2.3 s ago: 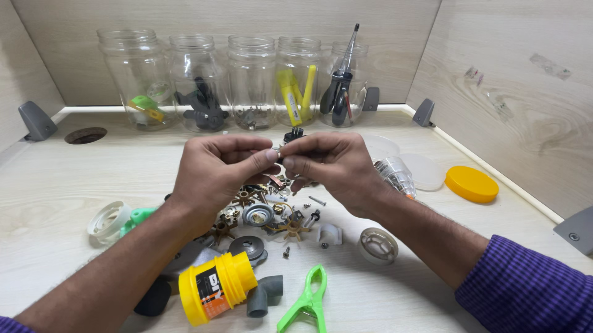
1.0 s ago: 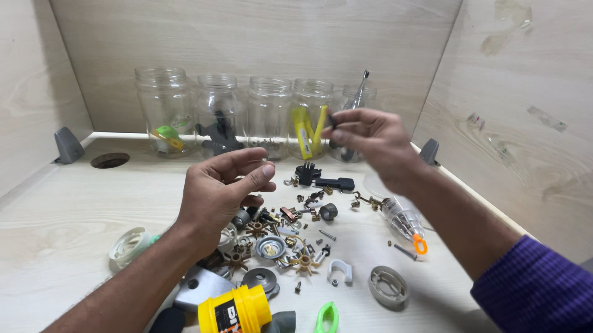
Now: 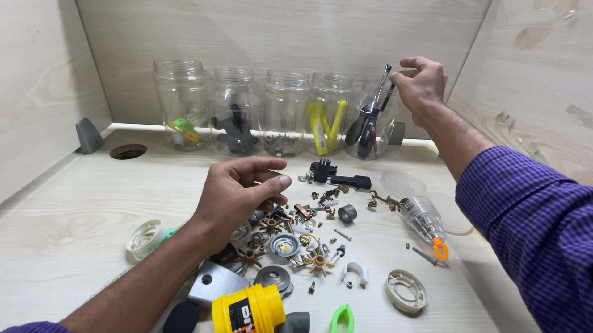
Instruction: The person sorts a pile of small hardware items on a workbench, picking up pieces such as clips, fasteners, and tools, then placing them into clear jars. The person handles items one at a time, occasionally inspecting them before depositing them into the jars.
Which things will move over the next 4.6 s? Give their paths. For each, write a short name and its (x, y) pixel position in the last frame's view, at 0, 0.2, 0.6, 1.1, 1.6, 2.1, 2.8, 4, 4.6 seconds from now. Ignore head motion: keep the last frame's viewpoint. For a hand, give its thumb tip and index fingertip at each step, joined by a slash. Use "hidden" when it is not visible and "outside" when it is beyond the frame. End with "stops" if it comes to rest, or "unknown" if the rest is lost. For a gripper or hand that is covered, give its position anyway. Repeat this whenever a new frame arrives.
yellow plastic bottle with label: (248, 312) (248, 312) (248, 312) (248, 312) (248, 312) (248, 312) (248, 312) (248, 312) (296, 206)
left hand: (285, 183)/(284, 167) (284, 185)/(285, 168) (287, 197)/(287, 182) (286, 197)/(288, 184) (275, 198)/(277, 180) (281, 213)/(276, 178) (260, 202)/(257, 184) (266, 177)/(268, 167) (271, 170)/(276, 171)
right hand: (394, 78)/(403, 64) (405, 74)/(412, 56) (383, 130)/(380, 123) (321, 216)/(314, 204) (309, 235)/(297, 222) (309, 223)/(303, 196) (321, 210)/(317, 198) (312, 223)/(304, 200) (299, 230)/(295, 185)

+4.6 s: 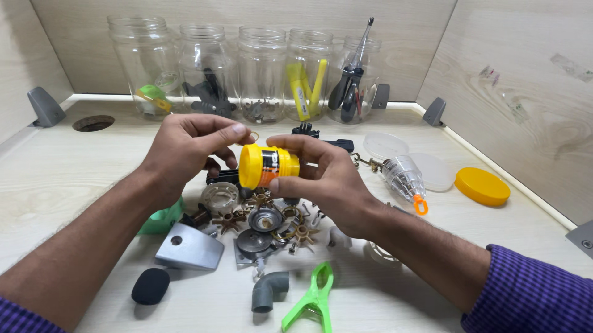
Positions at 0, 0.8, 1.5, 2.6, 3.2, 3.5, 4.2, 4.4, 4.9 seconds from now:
yellow plastic bottle with label: (269, 166) (272, 168) (272, 164) (272, 164) (272, 164) (272, 164) (272, 164) (272, 164) (292, 160)
green spring clamp: (316, 296) (316, 296) (294, 250) (243, 94) outside (134, 5) (155, 84) stops
left hand: (241, 132)/(248, 134) (267, 173)/(266, 138) (257, 150)/(261, 135) (218, 100)/(209, 83) (185, 97)/(189, 88) (192, 103)/(196, 93) (229, 129)/(233, 118) (238, 147)/(241, 135) (232, 172)/(245, 157)
right hand: (271, 189)/(268, 145) (350, 281)/(308, 259) (311, 264)/(293, 242) (267, 104)/(260, 93) (179, 9)/outside outside (277, 106)/(275, 100) (286, 142)/(282, 124) (288, 178)/(283, 134)

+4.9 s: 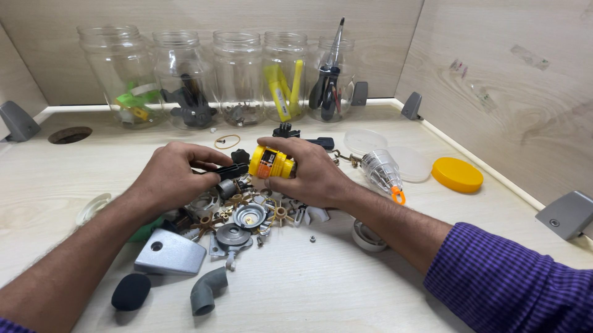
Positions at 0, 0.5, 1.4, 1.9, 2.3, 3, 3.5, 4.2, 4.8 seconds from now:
yellow plastic bottle with label: (271, 164) (272, 167) (261, 160) (261, 160) (261, 160) (261, 160) (261, 163) (282, 155) (277, 156)
round metal cap: (249, 216) (249, 216) (248, 204) (252, 205) (243, 207) (240, 176) (221, 162) (211, 156) (227, 172)
tan rubber band: hidden hidden (276, 206) (271, 184) (264, 191) hidden hidden (284, 190) (284, 190)
left hand: (215, 178)/(227, 164) (246, 182)/(252, 164) (255, 222)/(257, 192) (256, 206)/(260, 186) (244, 198)/(247, 191) (234, 169)/(237, 157) (211, 157)/(216, 145) (197, 155)/(194, 146) (213, 166)/(213, 157)
right hand: (269, 182)/(262, 140) (299, 153)/(288, 153) (268, 212)/(272, 205) (273, 187)/(271, 177) (280, 190)/(273, 187) (280, 186)/(262, 179) (295, 155)/(286, 153) (283, 169)/(290, 144) (282, 168)/(287, 142)

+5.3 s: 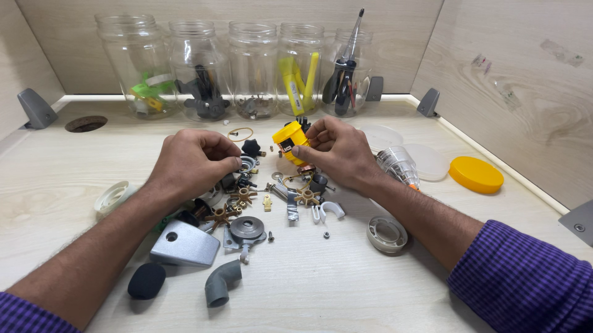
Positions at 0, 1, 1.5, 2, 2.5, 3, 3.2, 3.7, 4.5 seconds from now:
yellow plastic bottle with label: (293, 143) (299, 132) stops
silver wedge-shaped bracket: (185, 244) (185, 244) (187, 250) (237, 162) (252, 150) (253, 149) (250, 145) (239, 131) outside
left hand: (234, 165)/(233, 156) (228, 192)/(218, 186) (219, 182)/(213, 187) (220, 130)/(224, 140) (245, 171)/(247, 118) (247, 170)/(247, 119) (243, 165)/(244, 116) (230, 143)/(230, 103) outside
right hand: (296, 151)/(309, 136) (265, 175)/(264, 165) (192, 271)/(146, 232) (258, 151)/(230, 141) (268, 140)/(246, 124) (276, 135)/(253, 133) (274, 129)/(248, 127) (274, 126)/(250, 126) (259, 156)/(246, 156)

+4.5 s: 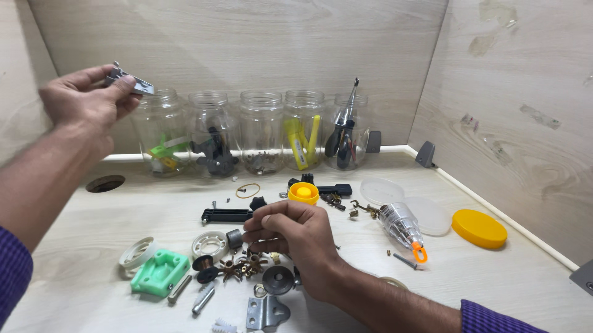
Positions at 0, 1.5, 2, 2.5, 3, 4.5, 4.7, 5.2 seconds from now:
silver wedge-shaped bracket: (130, 81) (165, 155) stops
long black plastic mount arm: (227, 216) (227, 216) (227, 216) (227, 216) (235, 221) (219, 204) (229, 184) (224, 151)
short gray cylinder: (234, 239) (234, 239) (234, 239) (263, 235) (249, 244) stops
left hand: (126, 82)/(116, 72) (232, 217)/(231, 203) (236, 224)/(236, 215) (228, 236)/(238, 222) (233, 228)/(244, 214) (226, 205)/(224, 182) (225, 195)/(221, 178) (208, 179)/(194, 156)
right hand: (267, 220)/(255, 219) (287, 204)/(275, 200) (275, 228)/(264, 208) (271, 243)/(269, 231) (297, 192)/(289, 189) (235, 202)/(234, 190) (249, 174)/(245, 165) (250, 135)/(248, 130)

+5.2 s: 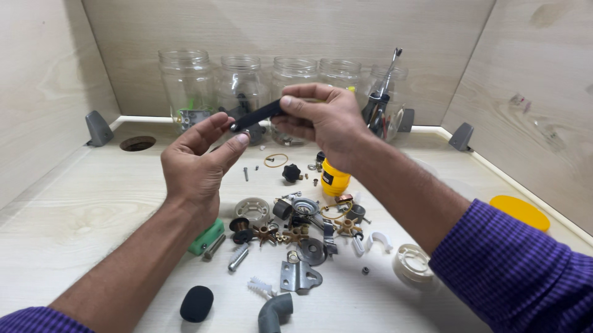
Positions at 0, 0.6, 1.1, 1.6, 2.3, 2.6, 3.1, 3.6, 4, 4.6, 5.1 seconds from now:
round metal cap: (305, 207) (305, 207) (305, 207) (305, 207) (298, 205) (305, 204) (308, 204) (315, 203) (324, 214) (324, 214) hidden
long black plastic mount arm: (258, 115) (258, 47) (245, 106) stops
short gray cylinder: (283, 210) (283, 210) (283, 210) (283, 210) (278, 205) (274, 202) (267, 197) (257, 200) (265, 201) stops
left hand: (242, 143)/(229, 119) (271, 170)/(267, 145) (275, 182)/(276, 160) (271, 196)/(270, 192) (287, 216)/(274, 199) (276, 207)/(270, 195) (273, 209)/(273, 189) (265, 206)/(267, 197) (284, 207)/(290, 189) (272, 194)/(280, 185) (279, 199)/(286, 187)
right hand: (287, 99)/(284, 95) (268, 36)/(266, 18) (266, 54)/(262, 36) (319, 142)/(314, 137) (310, 205)/(306, 198) (320, 205)/(313, 201) (321, 206)/(316, 204) (327, 201)/(324, 200) (311, 217)/(304, 212) (304, 229)/(295, 222) (299, 221)/(299, 214)

